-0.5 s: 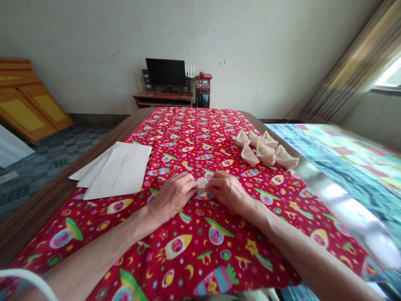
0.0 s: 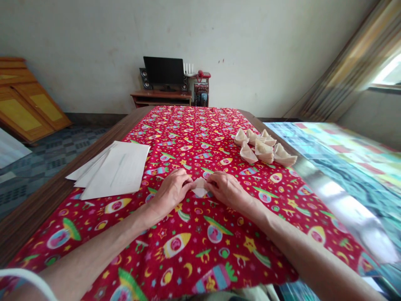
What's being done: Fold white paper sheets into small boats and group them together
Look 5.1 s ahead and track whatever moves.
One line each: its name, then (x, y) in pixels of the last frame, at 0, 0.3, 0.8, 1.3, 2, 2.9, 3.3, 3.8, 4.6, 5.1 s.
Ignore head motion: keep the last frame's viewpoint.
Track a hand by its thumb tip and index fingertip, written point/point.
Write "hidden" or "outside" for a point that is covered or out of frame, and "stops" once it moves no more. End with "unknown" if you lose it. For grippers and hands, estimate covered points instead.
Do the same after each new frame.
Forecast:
folded white paper boat: (200, 186) (199, 186) (199, 187) (201, 188) (200, 174) (200, 178) (206, 177) (201, 178) stops
left hand: (195, 184)/(192, 187) (195, 183)/(191, 187) (191, 177)/(192, 180) (201, 179)/(198, 181) (192, 169)/(189, 172) (186, 175)/(192, 168) (186, 190)/(207, 180) (176, 194)/(197, 182) (191, 176)/(197, 171) (189, 176)/(191, 178)
right hand: (207, 185)/(209, 186) (201, 186)/(208, 185) (207, 187)/(210, 189) (204, 183)/(204, 180) (210, 173)/(211, 179) (218, 172)/(219, 174) (218, 173)/(215, 168) (215, 187)/(206, 183) (215, 179)/(213, 175) (216, 179)/(216, 181)

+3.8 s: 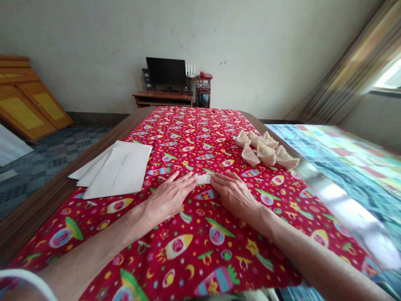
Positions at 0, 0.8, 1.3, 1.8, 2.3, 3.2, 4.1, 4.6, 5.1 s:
folded white paper boat: (203, 179) (204, 178) (205, 177) (206, 173) (202, 180) (205, 184) (243, 154) (253, 153) (253, 153)
left hand: (178, 195)/(199, 183) (193, 177)/(199, 172) (191, 177)/(193, 179) (196, 169)/(187, 153) (200, 181)/(201, 175) (204, 186)/(202, 167) (200, 179)/(202, 172) (202, 187)/(209, 185) (201, 188)/(210, 186)
right hand: (217, 188)/(208, 184) (217, 180)/(215, 176) (218, 180)/(218, 183) (217, 179)/(220, 184) (209, 184)/(212, 192) (211, 181)/(215, 191) (244, 152)/(241, 154) (259, 147)/(257, 151) (258, 149)/(255, 150)

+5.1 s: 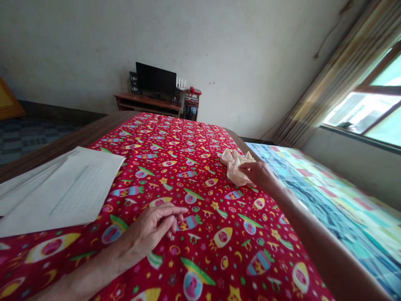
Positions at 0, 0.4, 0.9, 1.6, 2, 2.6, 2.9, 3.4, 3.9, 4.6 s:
white paper sheet: (70, 190) (70, 190) (70, 190) (70, 190) (70, 190) (70, 190) (71, 185) (71, 187) (109, 191) (178, 193)
left hand: (179, 217)/(190, 213) (178, 217)/(189, 214) (177, 218)/(189, 216) (175, 217)/(188, 214) (134, 207)/(142, 189) (90, 218)/(98, 205) (85, 218)/(97, 201) (89, 214)/(86, 215) (123, 215)/(118, 223) (192, 230)/(189, 220)
right hand: (241, 169)/(238, 170) (238, 172)/(235, 173) (236, 170)/(237, 177) (228, 173)/(231, 180) (195, 216)/(201, 221) (195, 215)/(201, 221) (195, 215)/(201, 222) (195, 215)/(201, 222) (195, 215)/(201, 221) (196, 220)/(190, 220)

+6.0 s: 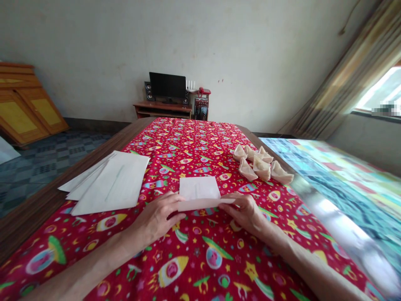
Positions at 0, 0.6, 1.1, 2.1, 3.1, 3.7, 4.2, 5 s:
left hand: (184, 213)/(188, 207) (183, 197)/(178, 204) (181, 193)/(180, 188) (199, 217)/(210, 204) (182, 220)/(194, 207) (205, 213)/(212, 200) (196, 205)/(196, 185) (187, 205)/(193, 190)
right hand: (221, 205)/(220, 211) (215, 190)/(221, 197) (215, 190)/(220, 196) (216, 190)/(218, 189) (217, 225)/(210, 204) (215, 213)/(214, 209) (208, 210)/(205, 203) (203, 205)/(200, 205)

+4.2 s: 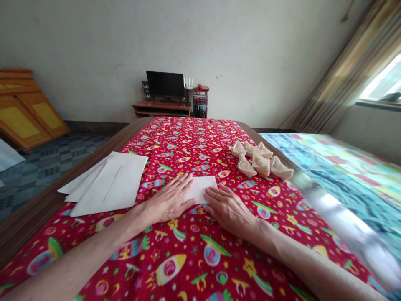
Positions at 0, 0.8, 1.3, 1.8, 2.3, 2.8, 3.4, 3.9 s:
left hand: (194, 203)/(194, 183) (185, 203)/(191, 188) (178, 204)/(189, 202) (183, 201)/(186, 204) (183, 188)/(176, 197) (198, 209)/(206, 194) (198, 211)/(205, 195) (196, 212)/(202, 197)
right hand: (206, 208)/(203, 200) (200, 203)/(198, 203) (212, 199)/(208, 198) (212, 202)/(214, 207) (212, 191)/(215, 197) (212, 190)/(214, 191) (211, 189)/(215, 192) (207, 212)/(200, 201)

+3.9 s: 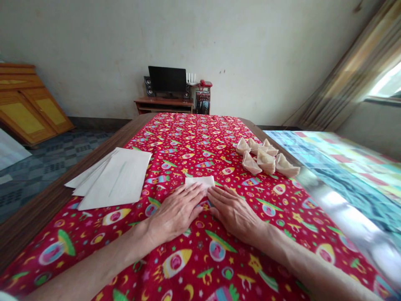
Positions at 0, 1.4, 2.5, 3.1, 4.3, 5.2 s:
white paper sheet: (200, 183) (203, 179) (207, 189) stops
left hand: (201, 208)/(207, 194) (181, 198)/(193, 187) (199, 200)/(194, 207) (197, 202)/(191, 206) (196, 198)/(190, 206) (187, 212)/(210, 205)
right hand: (212, 209)/(205, 197) (218, 182)/(220, 187) (221, 208)/(218, 209) (220, 212)/(212, 203) (220, 212)/(213, 208) (220, 211)/(214, 209)

